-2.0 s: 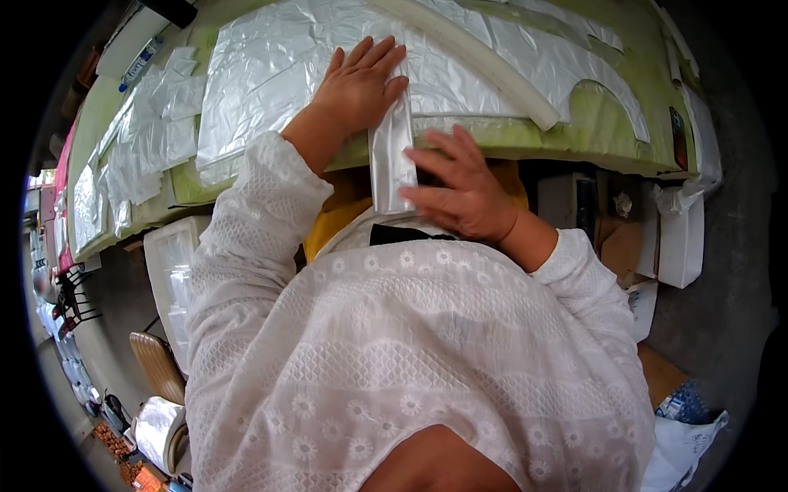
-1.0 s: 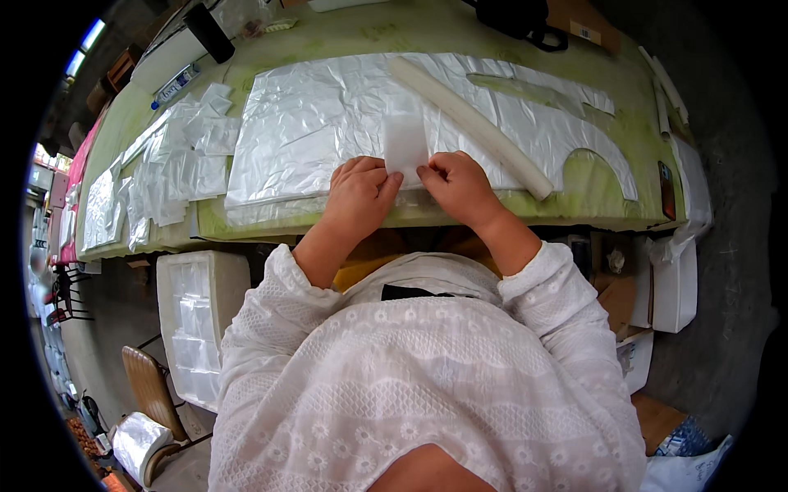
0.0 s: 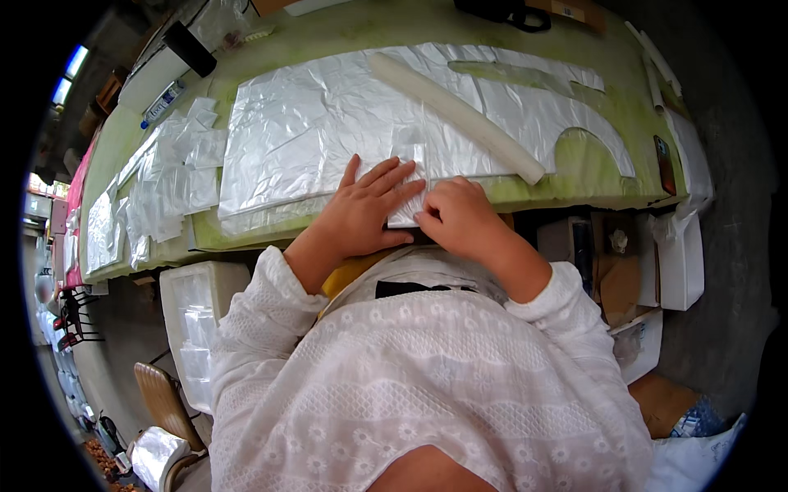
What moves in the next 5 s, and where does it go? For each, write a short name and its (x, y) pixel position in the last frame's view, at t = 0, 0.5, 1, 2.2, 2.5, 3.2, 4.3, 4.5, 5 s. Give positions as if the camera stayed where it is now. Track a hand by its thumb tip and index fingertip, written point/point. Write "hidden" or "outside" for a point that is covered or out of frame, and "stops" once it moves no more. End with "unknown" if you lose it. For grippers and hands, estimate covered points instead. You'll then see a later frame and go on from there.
white plastic tube: (463, 113) (463, 113) (463, 113) (463, 113) (463, 113) (463, 113) (467, 118) (475, 121) (523, 117)
thin white plastic apron: (406, 184) (413, 189) (411, 155) (412, 248) (404, 229) (201, 152) (207, 145) stops
thin white plastic apron: (382, 114) (382, 114) (382, 114) (382, 114) (382, 114) (382, 114) (382, 114) (382, 114) (446, 125)
left hand: (407, 231)/(419, 180) (388, 192)/(398, 179) (391, 169)/(383, 169) (404, 221)/(405, 221) (383, 229)/(366, 225) (201, 158)/(199, 145) (412, 147)/(423, 125) (482, 162)/(497, 145) (522, 165)/(514, 153)
right hand: (421, 213)/(435, 214) (437, 200)/(431, 183) (426, 167)/(437, 173) (427, 224)/(430, 196) (423, 215)/(425, 194) (418, 214)/(416, 208) (472, 206)/(477, 170) (488, 204)/(497, 177) (525, 216)/(527, 207)

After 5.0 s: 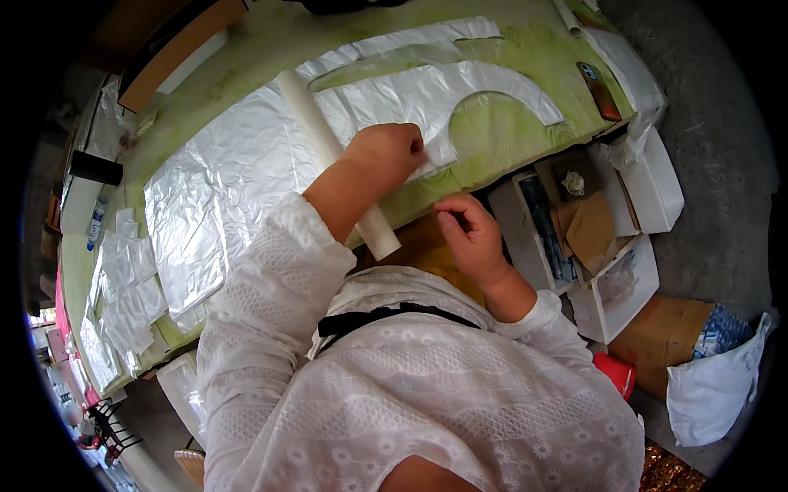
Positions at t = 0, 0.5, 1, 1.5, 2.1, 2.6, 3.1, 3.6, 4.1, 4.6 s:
white plastic tube: (335, 157) (335, 157) (335, 157) (335, 157) (308, 176) (288, 179) (240, 212) (229, 213) stops
thin white plastic apron: (314, 162) (317, 164) (333, 143) (315, 144) (304, 149) (303, 144) (293, 156) (283, 164) (286, 163) (291, 165)
left hand: (423, 160)/(413, 148) (412, 147)/(407, 149) (412, 126)/(402, 130) (260, 126)/(258, 122) (305, 176)/(295, 144) (297, 176)/(293, 153) (292, 199)/(290, 178) (280, 221)/(275, 192) stops
right hand: (439, 217)/(437, 208) (458, 179)/(458, 168) (431, 110)/(430, 74) (465, 86)/(483, 63) (463, 94)/(462, 78) (325, 236)/(310, 221) (328, 182)/(316, 159) (275, 156)/(270, 120) (305, 167)/(297, 148) (354, 69)/(377, 34)

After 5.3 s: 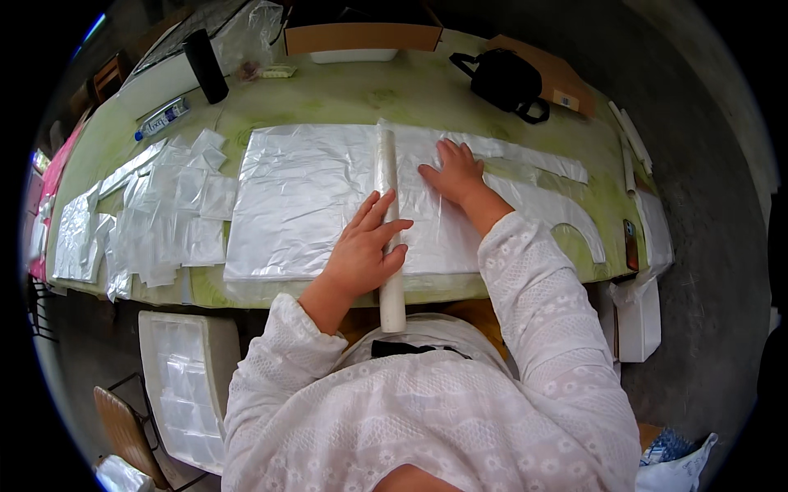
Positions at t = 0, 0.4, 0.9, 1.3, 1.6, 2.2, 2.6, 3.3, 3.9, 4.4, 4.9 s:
white plastic tube: (389, 225) (386, 226) (340, 226) (291, 224) (273, 218) (230, 207) (361, 230) (429, 279) (412, 224) (458, 199) (463, 203)
thin white plastic apron: (376, 194) (374, 202) (338, 205) (294, 202) (278, 193) (235, 190) (353, 189) (349, 163) (375, 237) (385, 260) (394, 268)
left hand: (399, 248)/(406, 224) (366, 229)/(367, 212) (335, 236)/(336, 223) (288, 242)/(298, 211) (295, 234)/(276, 198) (242, 219)/(224, 182) (364, 203)/(338, 170) (367, 164)/(353, 143) (381, 242)/(385, 232) (395, 291)/(397, 275) (373, 361)/(388, 354)
right hand: (421, 173)/(436, 144) (373, 255)/(362, 236) (390, 301)/(386, 295) (402, 307)/(400, 302) (400, 311)/(396, 305) (398, 315)/(396, 309) (398, 306)/(388, 276) (494, 369)/(482, 344) (471, 271)/(479, 247) (472, 249)/(476, 223) (400, 252)/(387, 230)

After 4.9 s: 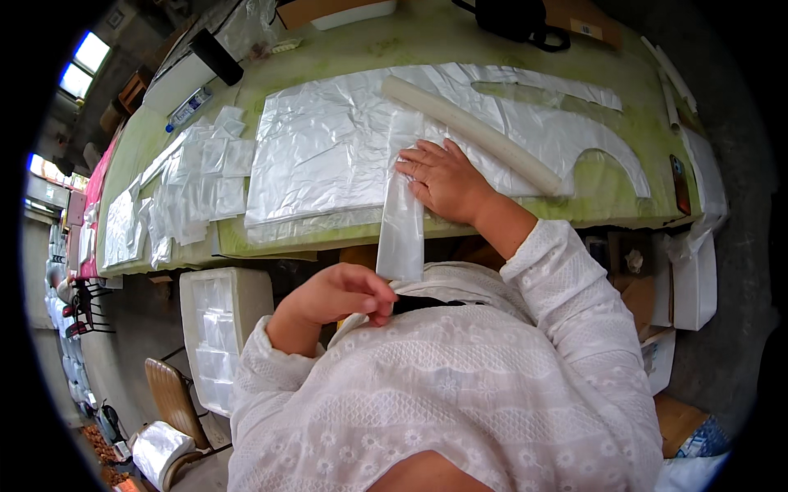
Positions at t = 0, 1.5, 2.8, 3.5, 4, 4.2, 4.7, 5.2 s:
thin white plastic apron: (403, 199) (397, 164) (398, 203) (391, 167) (389, 170) (395, 179) (393, 255) (233, 136)
left hand: (377, 294)/(393, 287) (395, 207)/(379, 175) (381, 223)/(386, 192) (382, 185)/(373, 166) (395, 230)/(383, 188) (397, 272)/(377, 233) (383, 256)/(383, 233) (239, 138)/(242, 124)
right hand: (414, 185)/(401, 166) (417, 186)/(423, 186) (421, 203)/(408, 190) (407, 177)/(419, 179) (410, 176)/(403, 147) (413, 187)/(404, 159) (428, 234)/(420, 219) (427, 232)/(422, 223)

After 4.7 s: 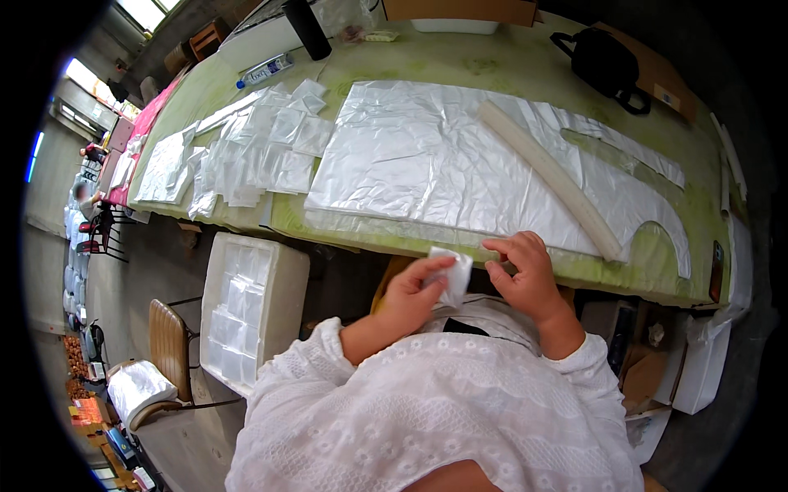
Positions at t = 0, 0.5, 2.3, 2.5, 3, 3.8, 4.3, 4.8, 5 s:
white plastic tube: (557, 176) (557, 176) (557, 176) (557, 176) (551, 200) (538, 192) (522, 190) (496, 186) (501, 186)
thin white plastic apron: (448, 276) (311, 110) hidden hidden hidden hidden hidden hidden hidden
thin white plastic apron: (462, 160) (462, 160) (559, 190) (567, 191) (540, 162) (496, 164) (501, 161) (486, 161) (493, 160)
left hand: (438, 275)/(445, 252) (317, 114)/(323, 100) (600, 228)/(595, 222) (598, 206)/(592, 202) (531, 136)/(524, 110) (519, 201)/(527, 167) (520, 195)/(544, 165) (498, 208)/(506, 179) (506, 212)/(510, 181)
right hand: (490, 266)/(487, 250) (490, 264)/(488, 254) (591, 262)/(591, 253) (593, 262)/(595, 252) (538, 208)/(542, 173) (554, 224)/(554, 210) (516, 240)/(516, 227) (554, 165)/(567, 145) (542, 149)/(555, 124)

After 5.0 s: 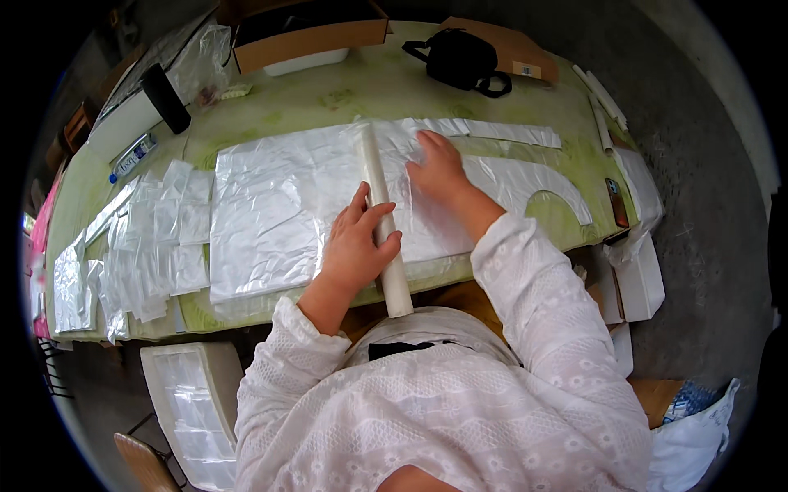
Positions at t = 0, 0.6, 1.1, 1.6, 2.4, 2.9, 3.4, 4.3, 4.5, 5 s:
white plastic tube: (382, 215) (368, 220) (314, 225) (241, 239) (226, 235) (356, 225) (377, 237) (404, 200) (431, 180) (451, 197)
thin white plastic apron: (366, 191) (353, 203) (311, 201) (240, 216) (227, 210) (345, 187) (340, 180) (343, 234) (359, 223) (371, 245)
left hand: (394, 238)/(389, 207) (325, 229)/(328, 217) (297, 239)/(293, 232) (240, 248)/(230, 205) (234, 230)/(206, 196) (363, 212)/(324, 178) (359, 183)/(322, 150) (355, 232)/(350, 217) (367, 275)/(368, 266) (396, 326)/(401, 317)
right hand: (410, 164)/(417, 134) (353, 246)/(339, 227) (396, 282)/(393, 275) (405, 290)/(404, 285) (408, 293)/(404, 288) (385, 304)/(380, 264) (419, 324)/(411, 280) (457, 241)/(466, 225) (477, 231)/(483, 210) (408, 285)/(386, 270)

